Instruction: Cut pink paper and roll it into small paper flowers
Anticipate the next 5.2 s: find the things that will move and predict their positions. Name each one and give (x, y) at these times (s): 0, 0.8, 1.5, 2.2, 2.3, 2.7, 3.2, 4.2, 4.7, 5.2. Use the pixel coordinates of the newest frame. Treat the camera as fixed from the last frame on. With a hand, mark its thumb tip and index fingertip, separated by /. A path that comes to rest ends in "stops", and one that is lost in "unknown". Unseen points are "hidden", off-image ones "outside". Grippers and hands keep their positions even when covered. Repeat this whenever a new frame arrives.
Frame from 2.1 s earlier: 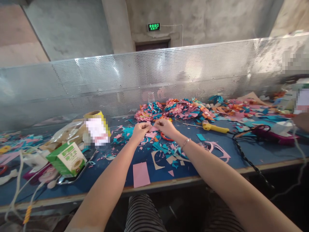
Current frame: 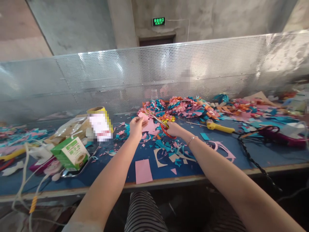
red-handled scissors: hidden (159, 125) (158, 125) (165, 131) (166, 132) (167, 135) stops
small pink paper piece: (143, 117) (144, 116) (144, 116) (148, 121) (149, 121) (152, 123) (152, 124) (154, 123) (155, 125) (158, 121)
left hand: (145, 116)/(141, 119) (147, 117)/(144, 120) (147, 116)/(144, 120) (150, 121)/(148, 122) (150, 121)/(148, 122) (153, 123)/(150, 123) (155, 125)/(151, 124) (154, 124)/(154, 122) (152, 123)/(153, 122) (157, 121)/(156, 120)

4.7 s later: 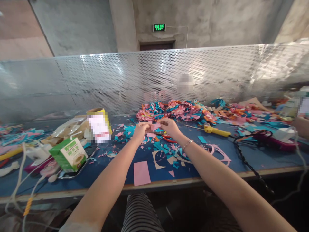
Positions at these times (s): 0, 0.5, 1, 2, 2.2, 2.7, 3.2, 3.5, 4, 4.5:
left hand: (151, 125)/(153, 125) (157, 124)/(155, 122) (158, 124)/(158, 122) (156, 124)/(156, 123) stops

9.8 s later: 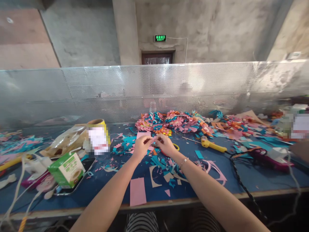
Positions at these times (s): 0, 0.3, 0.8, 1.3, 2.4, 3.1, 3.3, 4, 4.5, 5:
left hand: (152, 139)/(153, 139) (153, 140)/(153, 140) (153, 140)/(153, 141) (154, 141)/(152, 141) (155, 139)/(155, 142) (157, 141)/(155, 144) (157, 142)/(156, 146) (155, 140)/(158, 141) (156, 139)/(158, 140) (153, 139)/(155, 141)
right hand: (155, 140)/(156, 142) (156, 139)/(156, 141) (154, 139)/(156, 140) (154, 140)/(156, 140) (156, 142)/(152, 141) (160, 138)/(155, 134) (161, 140)/(155, 137) (159, 141)/(155, 141) (158, 140)/(156, 140) (157, 141)/(158, 137)

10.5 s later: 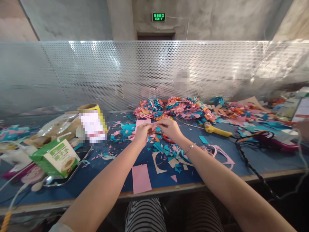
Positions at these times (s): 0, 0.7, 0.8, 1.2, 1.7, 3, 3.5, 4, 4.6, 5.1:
right hand: (158, 125)/(154, 124) (160, 127)/(154, 126) (160, 125)/(155, 122) (158, 123)/(158, 123) (160, 123)/(157, 123) (160, 124)/(159, 125) (158, 122)/(159, 123) (159, 122)/(160, 123) (158, 124)/(159, 122) (157, 125)/(158, 123)

